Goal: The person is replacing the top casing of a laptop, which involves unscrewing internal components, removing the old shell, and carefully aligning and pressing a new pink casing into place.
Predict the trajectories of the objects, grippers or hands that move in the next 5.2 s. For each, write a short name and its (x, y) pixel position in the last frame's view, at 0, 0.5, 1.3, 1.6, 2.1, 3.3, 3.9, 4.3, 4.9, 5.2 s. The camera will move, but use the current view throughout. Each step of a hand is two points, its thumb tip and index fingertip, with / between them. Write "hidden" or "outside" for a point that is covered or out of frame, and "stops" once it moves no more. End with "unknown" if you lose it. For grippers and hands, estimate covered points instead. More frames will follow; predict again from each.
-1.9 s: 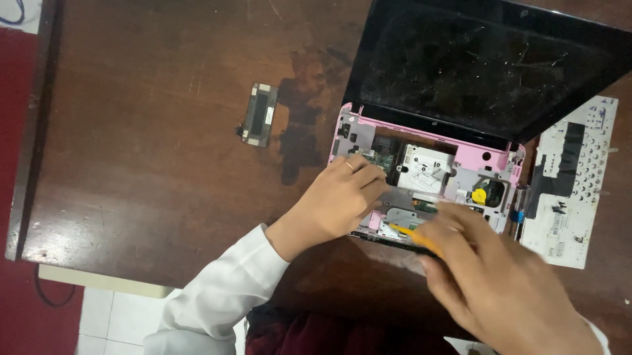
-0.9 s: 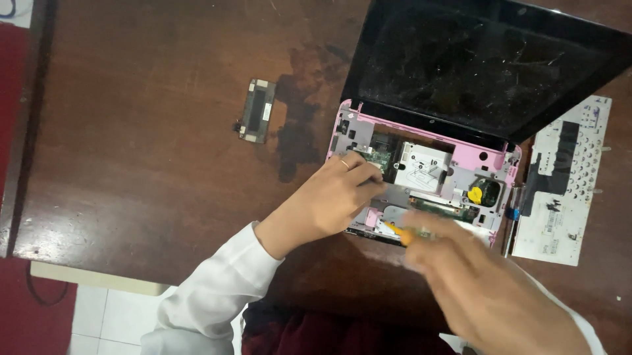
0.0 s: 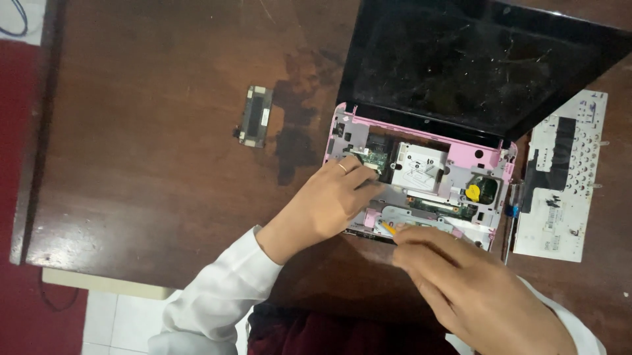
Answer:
yellow screwdriver with red cap: (392, 230) (495, 246) (465, 203) (459, 201) (475, 199) (507, 248) (486, 259) (528, 241) (570, 228) (548, 275)
tiny black screw: hidden hidden hidden hidden (367, 186) (365, 203) (370, 197) (397, 222) (446, 238) (465, 245)
left hand: (370, 198)/(382, 187) (370, 199)/(369, 194) (352, 222)/(340, 230) (356, 219)/(353, 223) (363, 186)/(348, 177) (361, 206)/(336, 187) (365, 197)/(342, 183) (393, 225)/(377, 218) (391, 238)/(392, 216) (390, 238)/(391, 214)
right hand: (412, 276)/(397, 260) (526, 288)/(506, 290) (457, 214)/(446, 195) (454, 214)/(446, 195) (460, 208)/(462, 186) (500, 258)/(544, 266) (470, 267)/(523, 309) (490, 249)/(611, 219) (543, 232)/(583, 195) (526, 280)/(575, 276)

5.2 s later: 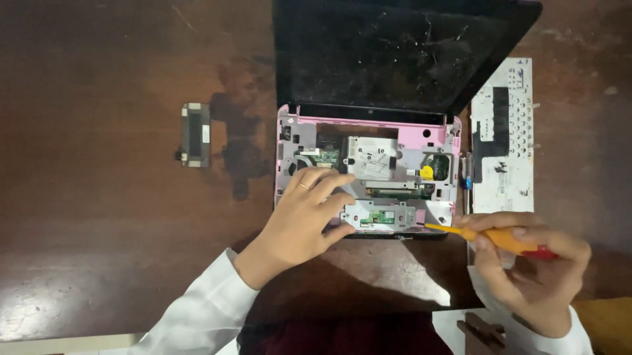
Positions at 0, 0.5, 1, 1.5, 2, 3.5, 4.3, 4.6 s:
yellow screwdriver with red cap: (496, 239) (476, 234) (458, 230) (470, 243) (459, 243) hidden (445, 226) (439, 227)
left hand: (354, 230)/(350, 205) (354, 227)/(350, 204) (354, 226)/(351, 203) (354, 227)/(349, 203) (354, 230)/(348, 206) (353, 243)/(350, 198) stops
right hand: (479, 247)/(518, 236) (462, 242)/(481, 237) (447, 240)/(462, 234) (468, 252)/(519, 264) (449, 238)/(497, 252) (440, 262)/(422, 210) (461, 244)/(471, 202) (462, 272)/(440, 226)

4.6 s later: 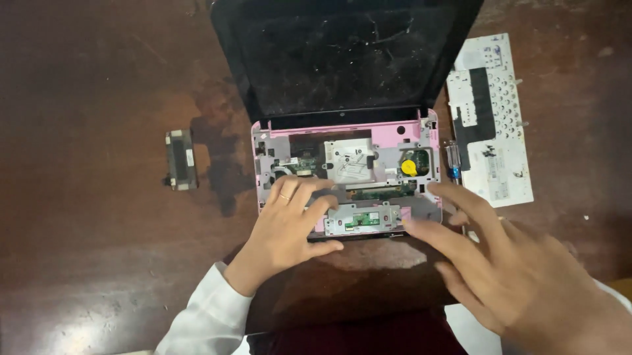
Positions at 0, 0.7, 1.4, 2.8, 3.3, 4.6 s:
yellow screwdriver with red cap: (425, 234) (382, 277) (429, 285) (422, 238) (425, 238) (415, 244)
right hand: (445, 266)/(414, 223) (407, 240)/(454, 233) (455, 267)/(433, 233) (446, 240)/(501, 245) (446, 269)/(431, 242) (462, 262)/(444, 235)

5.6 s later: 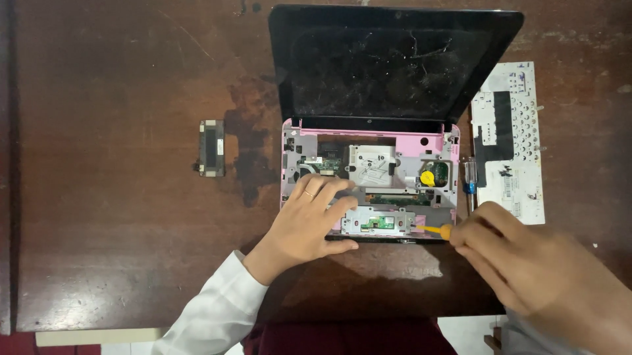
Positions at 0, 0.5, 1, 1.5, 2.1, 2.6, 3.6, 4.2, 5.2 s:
yellow screwdriver with red cap: (444, 232) (433, 235) (491, 239) (497, 233) (473, 196) stops
pink laptop top casing: (369, 182) (369, 183) (368, 185) (361, 188) (341, 173) (407, 183) (353, 186) (350, 197) (351, 187)
left hand: (358, 246)/(351, 205) (358, 246)/(350, 207) (356, 251)/(350, 210) (349, 218)/(348, 185) (330, 188)/(330, 185) (376, 191)/(378, 189) (346, 195)/(340, 197) (344, 211)/(337, 208) (343, 201)/(335, 200)
right hand: (467, 257)/(458, 240) (454, 272)/(445, 242) (493, 250)/(498, 231) (474, 193)/(509, 209) (481, 195)/(474, 161) (474, 253)/(449, 192) (425, 182)/(422, 170) (431, 196)/(450, 175) (509, 193)/(499, 180)

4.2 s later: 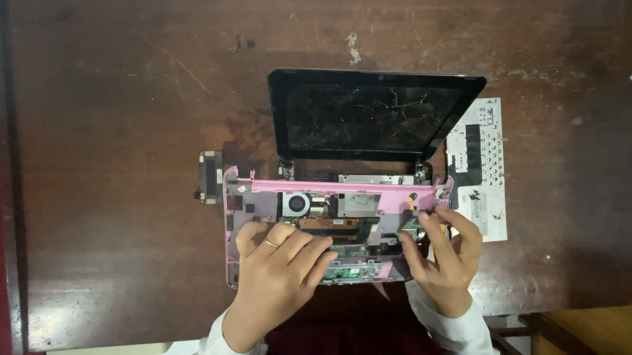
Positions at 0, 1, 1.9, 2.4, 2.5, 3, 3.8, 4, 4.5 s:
pink laptop top casing: (338, 233) (339, 225) (509, 234) (350, 215) (346, 217) (348, 215) (355, 211) stops
left hand: (332, 248)/(326, 246) (332, 238)/(325, 235) (327, 277)/(348, 270) (255, 229)/(263, 220) (261, 228)/(267, 216) (273, 217)/(272, 211) (281, 214)/(275, 200) stops
right hand: (405, 229)/(421, 214) (468, 227)/(460, 217) (424, 347)/(474, 228) (314, 276)/(316, 217) (316, 279)/(325, 217) (419, 228)/(427, 215) (433, 216)/(438, 194) (432, 217)/(438, 193) (434, 212)/(437, 192)

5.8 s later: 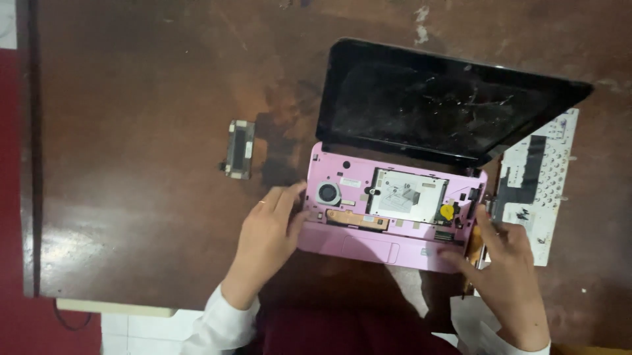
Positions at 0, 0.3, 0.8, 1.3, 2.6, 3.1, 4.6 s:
pink laptop top casing: (393, 210) (391, 214) (387, 216) (386, 215) (389, 218) stops
left hand: (305, 212)/(304, 187) (304, 258)/(321, 166) (298, 251)/(321, 166) (300, 253)/(324, 158) (310, 243)/(333, 149) (311, 250)/(332, 155) (465, 214)/(466, 188)
right hand: (447, 258)/(482, 204) (443, 270)/(489, 188) (449, 270)/(472, 191) (453, 267)/(475, 180) (439, 265)/(477, 183) (443, 262)/(471, 185) (484, 201)/(489, 184)

